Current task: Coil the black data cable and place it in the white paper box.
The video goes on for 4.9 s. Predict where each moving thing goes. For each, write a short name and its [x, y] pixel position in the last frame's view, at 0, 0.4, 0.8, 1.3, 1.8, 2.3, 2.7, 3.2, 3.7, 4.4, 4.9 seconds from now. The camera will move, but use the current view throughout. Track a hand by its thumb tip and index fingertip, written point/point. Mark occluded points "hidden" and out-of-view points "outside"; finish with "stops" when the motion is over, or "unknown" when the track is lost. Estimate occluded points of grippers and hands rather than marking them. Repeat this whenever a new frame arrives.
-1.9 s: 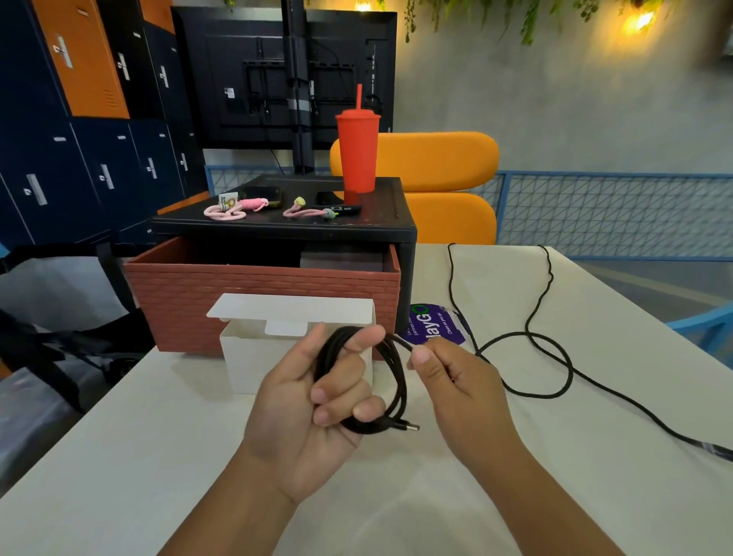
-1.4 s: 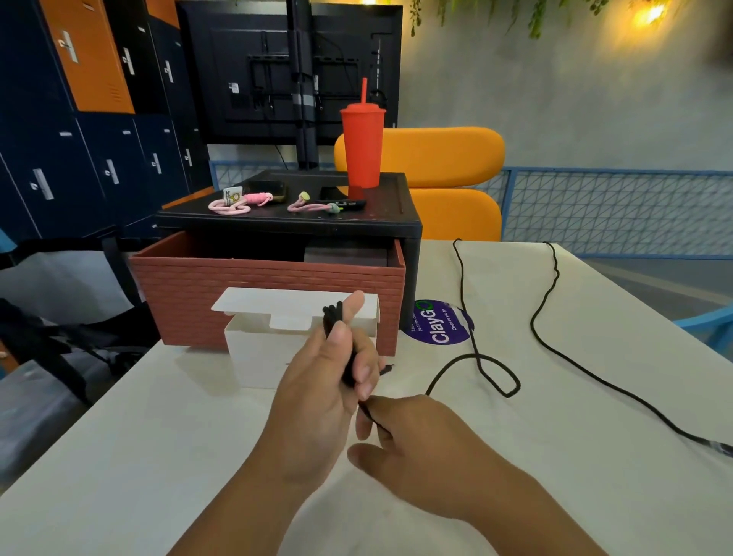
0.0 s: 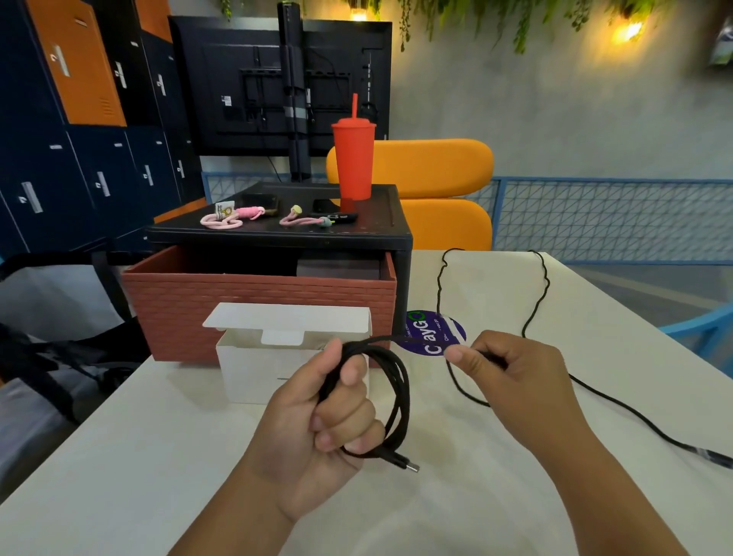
black data cable: [400, 384] [361, 357] [324, 363] [379, 383] [398, 400] [423, 408] [373, 368] [354, 363] [405, 401] [426, 448] [427, 431]
left hand: [354, 338]/[383, 368] [308, 334]/[365, 319] [327, 349]/[351, 304] [396, 386]/[391, 392] [416, 422]/[431, 444] [386, 378]/[433, 397] [321, 339]/[374, 322] [385, 371]/[383, 328] [422, 403]/[422, 453] [400, 396]/[372, 425] [382, 366]/[360, 416]
right hand: [449, 346]/[474, 376] [448, 344]/[435, 366] [356, 456]/[343, 413] [397, 440]/[407, 459] [414, 387]/[426, 401] [432, 356]/[437, 383] [380, 398]/[402, 425] [371, 488]/[392, 492] [396, 445]/[434, 420] [396, 374]/[397, 403] [404, 378]/[418, 414]

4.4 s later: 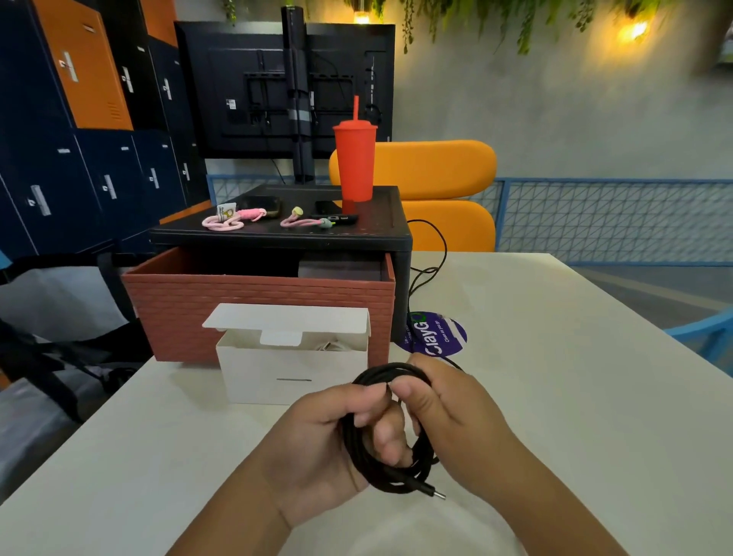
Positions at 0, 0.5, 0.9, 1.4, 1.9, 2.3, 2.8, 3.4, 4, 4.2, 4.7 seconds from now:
black data cable: [421, 449] [423, 432] [396, 387] [408, 395] [379, 365] [347, 346] [357, 359] [393, 406] [365, 371] [336, 355] [367, 378]
left hand: [395, 396]/[368, 425] [378, 367]/[356, 416] [335, 336]/[325, 392] [359, 341]/[345, 403] [301, 317]/[338, 344] [279, 312]/[316, 297] [377, 375]/[398, 365] [429, 415]/[411, 449] [315, 355]/[290, 388] [276, 323]/[300, 339] [324, 364]/[299, 392]
right hand: [392, 375]/[393, 403] [400, 379]/[415, 415] [454, 353]/[459, 370] [527, 350]/[510, 312] [450, 356]/[441, 363] [379, 426]/[393, 461] [369, 484]/[394, 496] [442, 390]/[431, 376] [578, 337]/[559, 354] [609, 351]/[589, 372] [576, 290]/[574, 297]

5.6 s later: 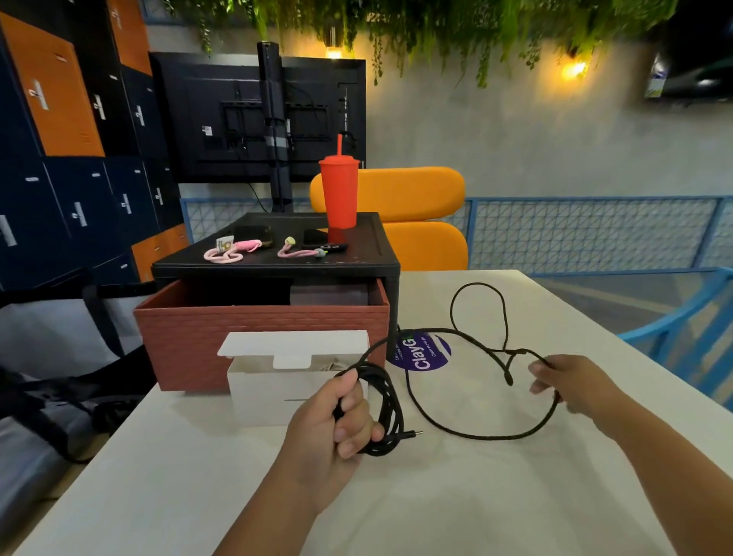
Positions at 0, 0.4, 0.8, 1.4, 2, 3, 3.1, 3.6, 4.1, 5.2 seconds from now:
black data cable: [389, 401] [376, 394] [376, 396] [370, 395] [370, 397] [378, 399] [380, 398] [372, 397] [330, 371] [325, 369]
left hand: [357, 376]/[350, 413] [340, 367]/[336, 404] [339, 368]/[335, 402] [332, 364]/[330, 397] [336, 367]/[335, 403] [342, 370]/[344, 406] [345, 370]/[345, 406] [340, 368]/[340, 403] [286, 348]/[285, 383] [272, 343]/[273, 379]
right hand: [532, 364]/[528, 375] [601, 311]/[605, 323] [505, 327]/[486, 326] [534, 368]/[537, 345] [587, 318]/[592, 328] [504, 353]/[487, 288] [492, 382]/[475, 330] [512, 404]/[518, 399] [707, 263]/[666, 288] [479, 335]/[481, 342]

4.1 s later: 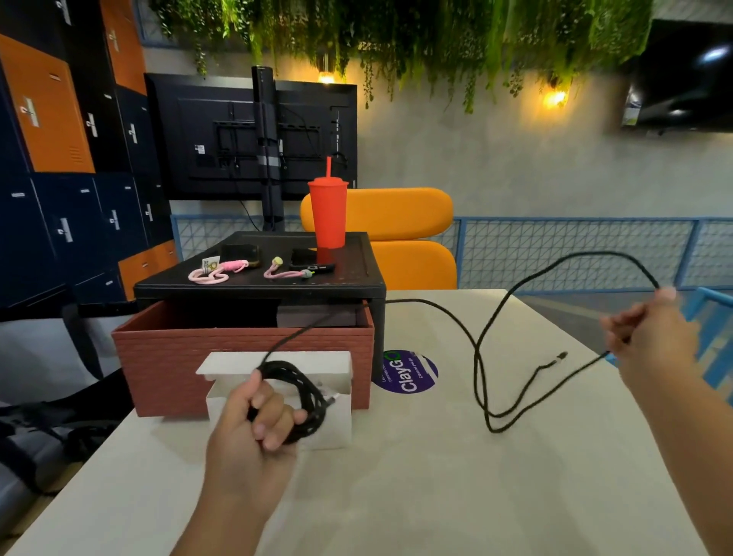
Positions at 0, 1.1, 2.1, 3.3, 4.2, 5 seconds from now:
black data cable: [309, 395] [305, 392] [366, 438] [377, 447] [369, 445] [379, 445]
left hand: [264, 372]/[261, 409] [251, 367]/[249, 404] [349, 415]/[326, 448] [361, 426]/[342, 457] [354, 422]/[339, 452] [362, 427]/[348, 458]
right hand: [676, 287]/[640, 311] [462, 355]/[464, 363] [478, 363]/[469, 338] [464, 328]/[448, 315] [613, 423]/[621, 416] [421, 321]/[416, 292]

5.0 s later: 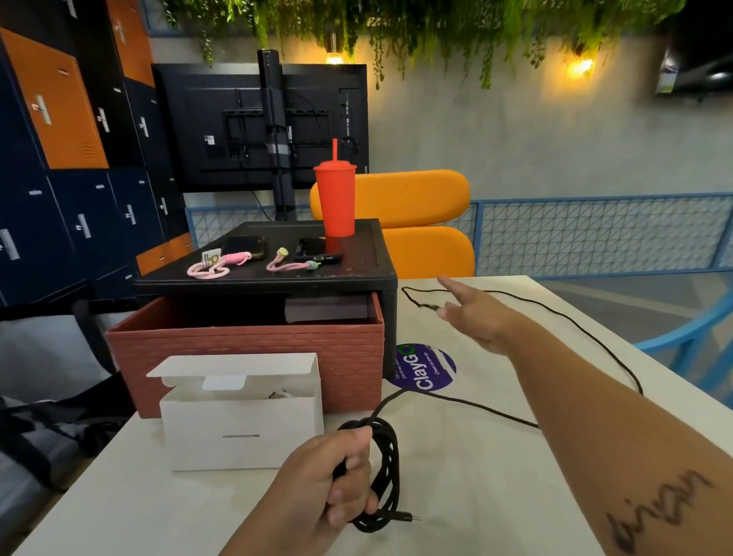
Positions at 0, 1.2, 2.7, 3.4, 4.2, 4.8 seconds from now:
black data cable: [388, 459] [374, 440] [389, 485] [416, 513] [427, 487] [370, 407]
left hand: [370, 438]/[354, 474] [327, 411]/[386, 411] [408, 452]/[427, 507] [396, 476]/[383, 498] [392, 458]/[359, 488] [290, 399]/[342, 382]
right hand: [436, 314]/[431, 282] [386, 417]/[372, 420] [379, 503]/[391, 492] [386, 456]/[393, 451] [415, 414]/[440, 447] [401, 418]/[424, 453]

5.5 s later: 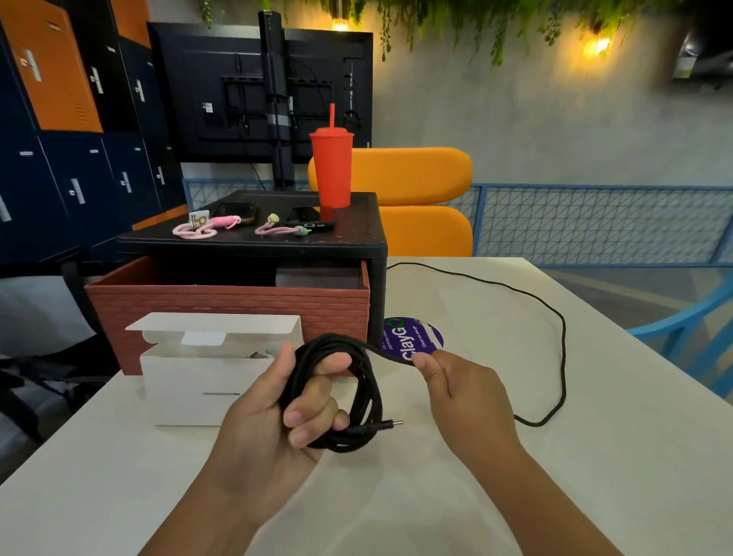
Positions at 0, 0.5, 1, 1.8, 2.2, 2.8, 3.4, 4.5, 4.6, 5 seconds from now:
black data cable: [366, 387] [337, 363] [348, 376] [400, 433] [404, 475] [352, 373] [346, 381] [387, 421] [397, 416] [366, 389]
left hand: [296, 362]/[349, 371] [293, 336]/[335, 326] [370, 404]/[369, 360] [351, 384]/[398, 425] [373, 429]/[366, 456] [301, 357]/[297, 372] [370, 398]/[381, 373] [408, 438]/[417, 456] [380, 409]/[406, 440] [298, 353]/[345, 379]
right hand: [414, 351]/[423, 378] [379, 377]/[418, 414] [354, 461]/[379, 463] [394, 370]/[381, 431] [364, 394]/[368, 451] [381, 392]/[409, 433] [368, 465]/[389, 468] [420, 365]/[419, 366] [446, 350]/[441, 366] [489, 333]/[495, 351]

